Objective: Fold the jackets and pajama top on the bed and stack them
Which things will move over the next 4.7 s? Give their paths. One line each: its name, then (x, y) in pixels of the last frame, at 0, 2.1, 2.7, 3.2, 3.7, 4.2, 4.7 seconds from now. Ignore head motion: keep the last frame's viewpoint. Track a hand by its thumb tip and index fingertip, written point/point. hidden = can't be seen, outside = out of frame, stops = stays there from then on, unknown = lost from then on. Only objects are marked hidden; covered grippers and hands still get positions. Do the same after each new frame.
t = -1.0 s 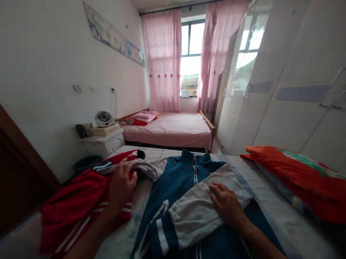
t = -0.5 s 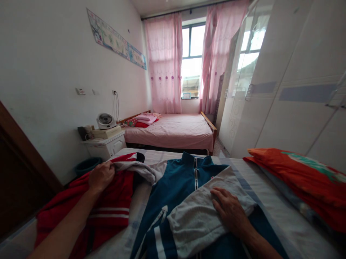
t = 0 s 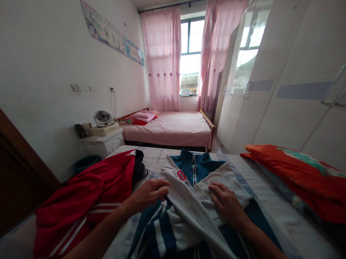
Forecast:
teal and grey jacket: (194, 209) (196, 205) (197, 198) (198, 210) outside outside (206, 208)
left hand: (169, 190)/(173, 189) (180, 174)/(183, 169) (176, 158)/(175, 155) (160, 162)/(161, 149) outside/(125, 258) (140, 238)/(150, 241) (155, 184)/(156, 175)

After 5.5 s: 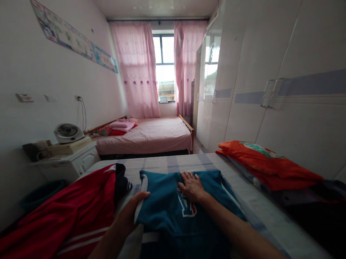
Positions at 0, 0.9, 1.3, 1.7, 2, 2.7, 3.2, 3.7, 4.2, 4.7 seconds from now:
teal and grey jacket: (187, 209) (217, 204) (217, 205) (218, 204) (265, 192) outside outside (297, 194) stops
left hand: (150, 193)/(153, 188) (210, 196)/(208, 182) (223, 212)/(219, 193) (200, 196)/(205, 188) (197, 192)/(199, 184) (198, 192)/(200, 191) (199, 193)/(201, 193) (199, 193)/(202, 196) (198, 193)/(201, 192) (198, 194)/(203, 193)
right hand: (178, 184)/(181, 174) (230, 193)/(225, 180) (233, 191)/(234, 188) (227, 191)/(222, 187) (290, 176)/(275, 173) outside (329, 183)/(332, 172) (251, 183)/(247, 173) (197, 201)/(192, 196) (199, 200)/(194, 196)

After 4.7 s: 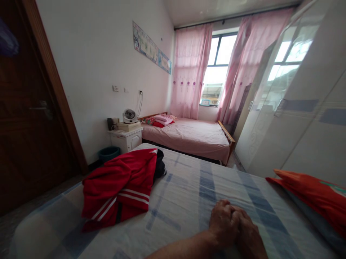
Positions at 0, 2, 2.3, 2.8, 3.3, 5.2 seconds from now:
red and navy jacket: (123, 183) (205, 247) (203, 238) (206, 228) (209, 237) hidden
left hand: (236, 213)/(241, 216) (172, 204)/(178, 197) (152, 201)/(155, 186) (147, 158)/(149, 158) (144, 162)/(146, 160) unknown
right hand: (233, 221)/(227, 213) (240, 211)/(237, 206) (246, 208)/(239, 198) (263, 178)/(257, 174) (311, 227)/(309, 219) unknown

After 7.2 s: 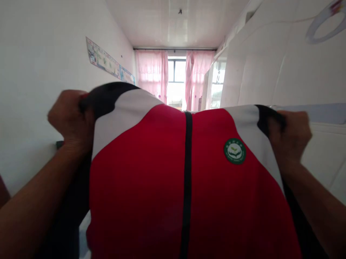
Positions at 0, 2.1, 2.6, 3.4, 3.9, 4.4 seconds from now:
red and navy jacket: (187, 183) (178, 213) (179, 220) (178, 205) (177, 205) (177, 197)
left hand: (93, 98)/(86, 97) (113, 249)/(133, 229) (126, 232)/(131, 222) (178, 218)/(183, 215) (171, 214)/(171, 209) (174, 203)/(172, 205)
right hand: (270, 120)/(270, 113) (266, 251)/(241, 231) (258, 241)/(250, 230) (215, 174)/(215, 175) (211, 184)/(207, 184) (202, 168)/(198, 170)

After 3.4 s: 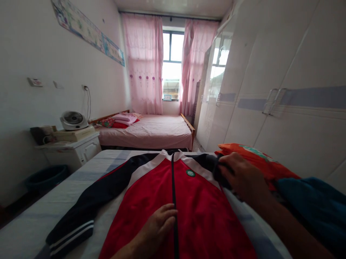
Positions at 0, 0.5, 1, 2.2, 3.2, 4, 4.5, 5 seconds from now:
red and navy jacket: (174, 205) (173, 201) (172, 191) (175, 186) (172, 186) (172, 184) (172, 188) (171, 196)
left hand: (174, 218)/(179, 212) (165, 212)/(165, 204) (169, 200)/(167, 200) (160, 180)/(162, 171) (162, 190)/(165, 184) (161, 193)/(165, 185) (162, 191)/(166, 184) (128, 186)/(129, 181)
right hand: (221, 169)/(220, 169) (211, 176)/(206, 176) (200, 158)/(196, 159) (197, 152)/(196, 151) (200, 158)/(198, 157) (199, 147)/(198, 148) (191, 160)/(192, 153) (175, 193)/(172, 183)

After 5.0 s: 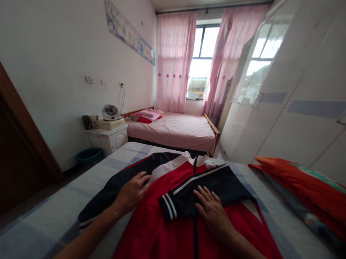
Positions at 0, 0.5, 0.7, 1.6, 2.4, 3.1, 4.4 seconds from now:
red and navy jacket: (192, 209) (195, 212) (196, 213) (197, 214) (201, 219) (204, 218) (199, 218)
left hand: (148, 185)/(150, 179) (111, 168)/(112, 163) (157, 195)/(163, 187) (152, 176)/(156, 175) (180, 191)/(176, 194) (183, 226)/(191, 231) (178, 209)/(179, 205)
right hand: (196, 205)/(193, 192) (197, 205)/(193, 192) (197, 205)/(193, 193) (212, 238)/(200, 244) (235, 213)/(228, 217) (226, 148)/(224, 146) outside/(249, 247)

